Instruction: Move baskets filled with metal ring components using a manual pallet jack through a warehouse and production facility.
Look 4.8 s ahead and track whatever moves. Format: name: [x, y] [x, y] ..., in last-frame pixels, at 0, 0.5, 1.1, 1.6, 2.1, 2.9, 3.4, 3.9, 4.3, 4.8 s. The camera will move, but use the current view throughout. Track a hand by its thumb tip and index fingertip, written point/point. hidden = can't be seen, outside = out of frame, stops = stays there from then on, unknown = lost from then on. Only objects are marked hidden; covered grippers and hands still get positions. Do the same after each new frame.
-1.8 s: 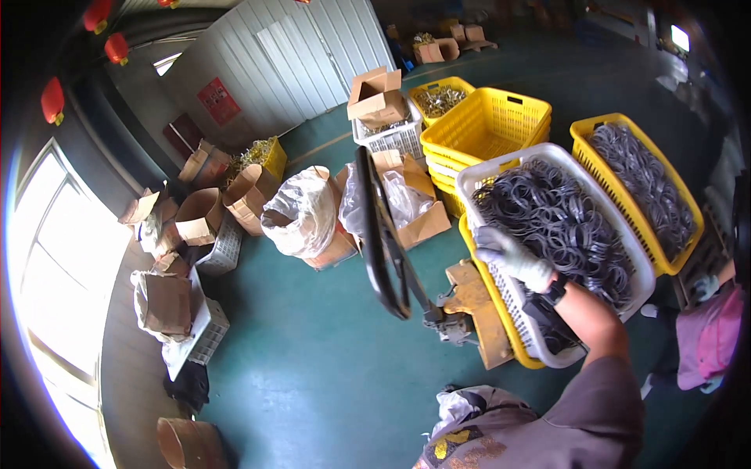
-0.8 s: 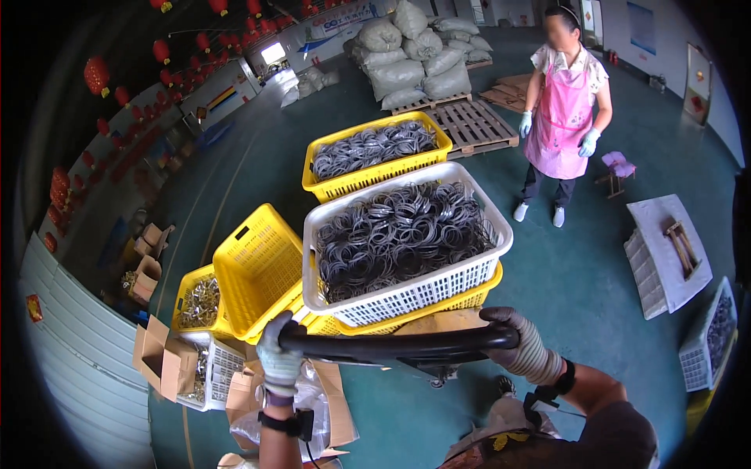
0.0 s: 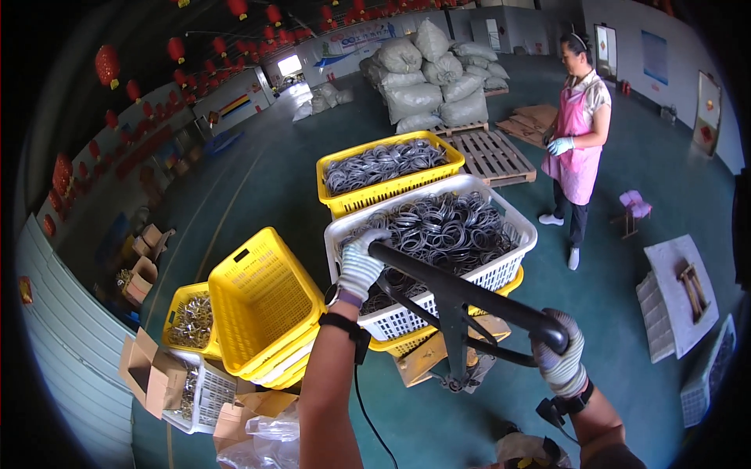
yellow pallet jack with black handle: [452, 346] [487, 284] [460, 227] [420, 184] [396, 179] [341, 164] [312, 161] [300, 161] [293, 158] [285, 149]
white basket of metal rings: [432, 244] [444, 199] [409, 165] [381, 134] [361, 139] [315, 134] [292, 134] [283, 131] [280, 130] [273, 127]
yellow basket of metal rings: [387, 168] [376, 160] [344, 153] [321, 140] [313, 142] [290, 139] [276, 137] [274, 135] [277, 131] [269, 128]
yellow perforated basket: [428, 333] [453, 288] [430, 246] [388, 225] [381, 211] [334, 194] [307, 189] [298, 185] [297, 177] [287, 168]
left hand: [385, 244]/[388, 235] [432, 194]/[430, 181] [429, 168]/[427, 147] [369, 156]/[366, 141] [343, 151]/[337, 142] [292, 153]/[288, 147] [265, 156]/[261, 152] [250, 163]/[247, 160] [252, 155]/[251, 154] [254, 144]/[252, 143]
right hand: [537, 338]/[543, 316] [565, 199]/[564, 191] [501, 140]/[501, 138] [430, 126]/[428, 124] [400, 122]/[398, 119] [344, 126]/[344, 124] [312, 132]/[312, 131] [294, 135]/[295, 134] [296, 131]/[296, 130] [291, 122]/[292, 120]

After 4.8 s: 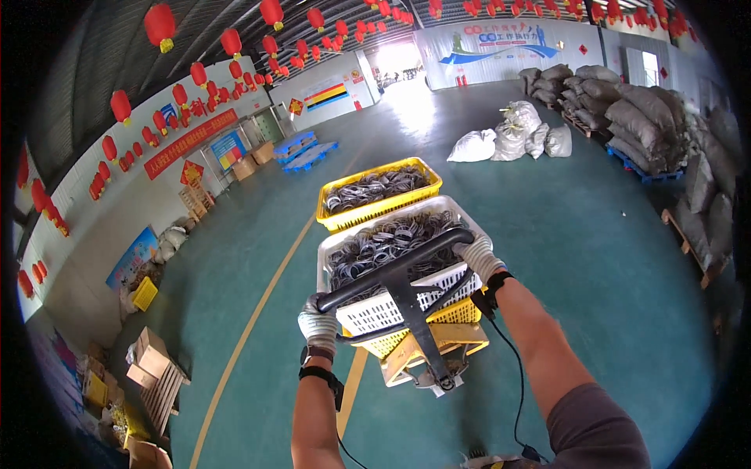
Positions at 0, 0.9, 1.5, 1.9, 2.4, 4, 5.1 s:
yellow pallet jack with black handle: [429, 345] [386, 247] [384, 214] [380, 188] [378, 176] [382, 137] [371, 127]
white basket of metal rings: [399, 256] [372, 189] [376, 168] [373, 151] [373, 142] [373, 119] [359, 114]
yellow basket of metal rings: [377, 191] [362, 146] [369, 135] [366, 125] [368, 119] [363, 105] [349, 103]
yellow perforated basket: [411, 328] [375, 237] [381, 205] [375, 181] [376, 169] [378, 135] [365, 127]
left hand: [333, 299]/[327, 296] [312, 214]/[312, 209] [328, 188]/[327, 185] [331, 168]/[330, 166] [344, 159]/[341, 155] [362, 127]/[359, 122] [353, 118]/[351, 115]
right hand: [456, 246]/[457, 235] [403, 185]/[404, 178] [403, 170]/[405, 166] [396, 148]/[398, 145] [400, 143]/[401, 140] [403, 116]/[403, 114] [383, 106]/[383, 106]

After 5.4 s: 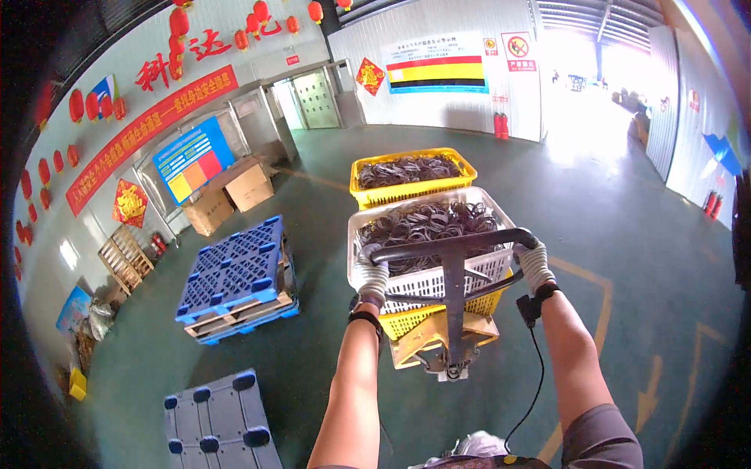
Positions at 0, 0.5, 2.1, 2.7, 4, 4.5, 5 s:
yellow pallet jack with black handle: [444, 332] [492, 308] [507, 273] [500, 236] [446, 216] [424, 209] [401, 204]
white basket of metal rings: [432, 238] [469, 227] [480, 206] [471, 182] [404, 178] [388, 174] [366, 172]
yellow basket of metal rings: [411, 175] [455, 164] [464, 155] [448, 145] [381, 146] [365, 145] [346, 145]
yellow perforated basket: [434, 313] [473, 289] [493, 261] [487, 229] [433, 211] [412, 204] [391, 200]
left hand: [391, 252]/[387, 244] [405, 241]/[401, 241] [393, 247]/[394, 247] [428, 201]/[425, 194] [385, 210]/[379, 206] [354, 207]/[350, 205] [342, 201]/[339, 200]
right hand: [523, 244]/[521, 237] [525, 229]/[522, 224] [517, 218]/[516, 215] [520, 187]/[520, 183] [436, 167]/[434, 167] [412, 169]/[409, 167] [390, 166]/[389, 165]

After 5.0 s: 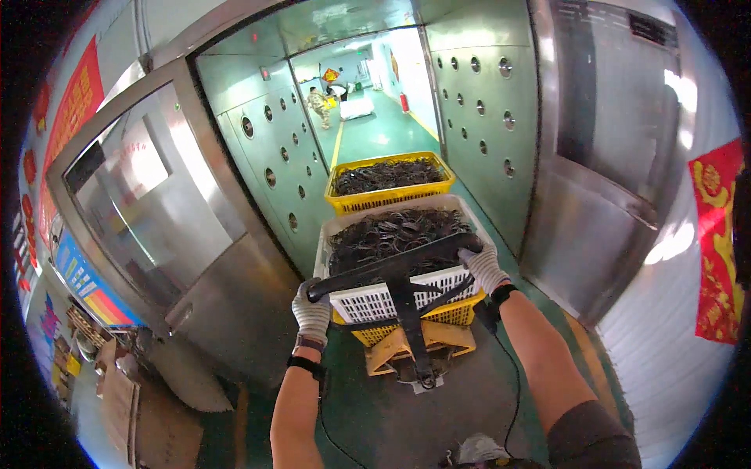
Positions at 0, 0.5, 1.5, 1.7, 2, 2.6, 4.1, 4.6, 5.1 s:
yellow pallet jack with black handle: [417, 340] [389, 320] [348, 304] [329, 299] [287, 298] [237, 294] [267, 230] [289, 202] [302, 181]
white basket of metal rings: [401, 246] [376, 230] [344, 220] [330, 222] [289, 229] [240, 236] [267, 186] [286, 166] [294, 154]
yellow basket of metal rings: [388, 179] [367, 167] [333, 167] [322, 171] [275, 185] [230, 197] [262, 156] [280, 139] [283, 135]
yellow perforated basket: [408, 322] [388, 298] [344, 282] [326, 279] [282, 284] [234, 282] [267, 221] [289, 193] [295, 177]
left hand: [323, 287]/[321, 282] [272, 272]/[278, 269] [276, 240]/[277, 242] [272, 235]/[272, 235] [265, 240]/[267, 233] [228, 247]/[227, 241] [225, 213]/[224, 210] [243, 192]/[244, 190] [273, 173]/[271, 170]
right hand: [461, 248]/[463, 244] [410, 245]/[412, 236] [361, 257]/[363, 249] [348, 259]/[350, 250] [332, 263]/[334, 260] [297, 250]/[297, 249] [272, 197]/[274, 194] [291, 178]/[293, 175] [324, 155]/[325, 155]

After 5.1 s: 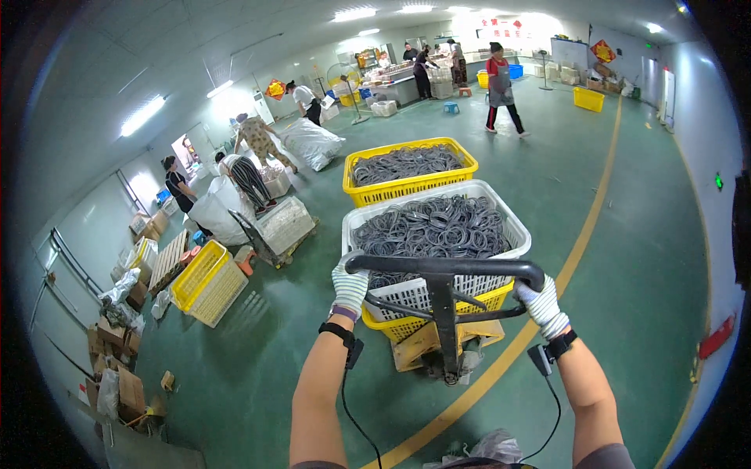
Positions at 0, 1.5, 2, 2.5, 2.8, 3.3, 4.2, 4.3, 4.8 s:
yellow pallet jack with black handle: [446, 340] [421, 191] [407, 167] [392, 148] [383, 147] [366, 138] [345, 133] [341, 133] [329, 132]
white basket of metal rings: [434, 237] [395, 143] [381, 129] [364, 122] [353, 123] [334, 121] [312, 125] [309, 126] [299, 128]
yellow basket of metal rings: [408, 168] [375, 105] [362, 94] [344, 93] [333, 98] [311, 105] [290, 113] [287, 114] [279, 118]
yellow perforated basket: [428, 317] [405, 183] [396, 160] [382, 144] [373, 144] [355, 136] [335, 136] [329, 143] [321, 135]
left hand: [366, 261]/[362, 252] [347, 173]/[343, 170] [364, 146]/[359, 141] [356, 130]/[351, 126] [349, 125]/[345, 122] [329, 125]/[325, 122] [332, 119]/[329, 118] [331, 122]/[329, 121] [333, 132]/[329, 129]
right hand: [517, 284]/[518, 281] [438, 147]/[436, 145] [435, 126]/[434, 126] [414, 110]/[413, 111] [404, 110]/[404, 110] [376, 105]/[375, 106] [360, 105]/[359, 105] [358, 108]/[357, 106] [348, 115]/[346, 115]

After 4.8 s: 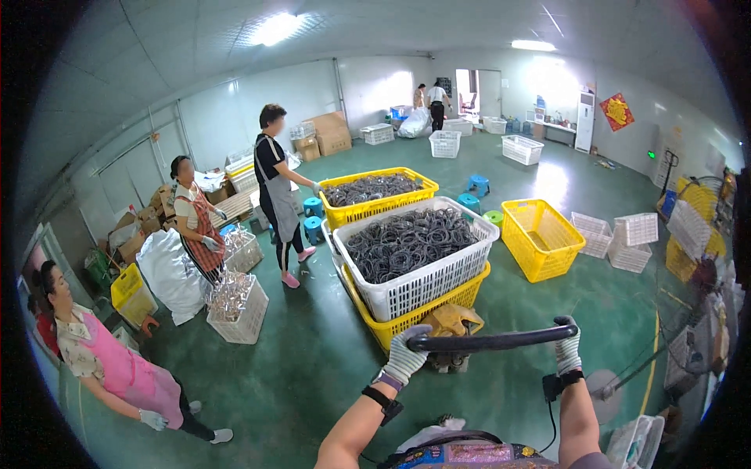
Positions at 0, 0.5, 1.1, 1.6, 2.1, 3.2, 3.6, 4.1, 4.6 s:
white basket of metal rings: [330, 240] [326, 230] hidden hidden hidden [368, 206] [363, 212] [370, 210] [394, 199]
left hand: [429, 343]/[430, 329] [417, 349]/[419, 338] [395, 357]/[395, 347] [391, 347]/[384, 338] [388, 346]/[378, 336] [413, 348]/[411, 335] [411, 379]/[414, 370] [373, 389]/[376, 394] [357, 366]/[364, 360]
right hand: [557, 326]/[556, 321] [546, 327]/[548, 321] [532, 324]/[533, 317] [525, 307]/[525, 299] [519, 305]/[521, 295] [532, 298]/[533, 291] [546, 351]/[548, 346] [517, 403]/[521, 400] [531, 409]/[533, 404]

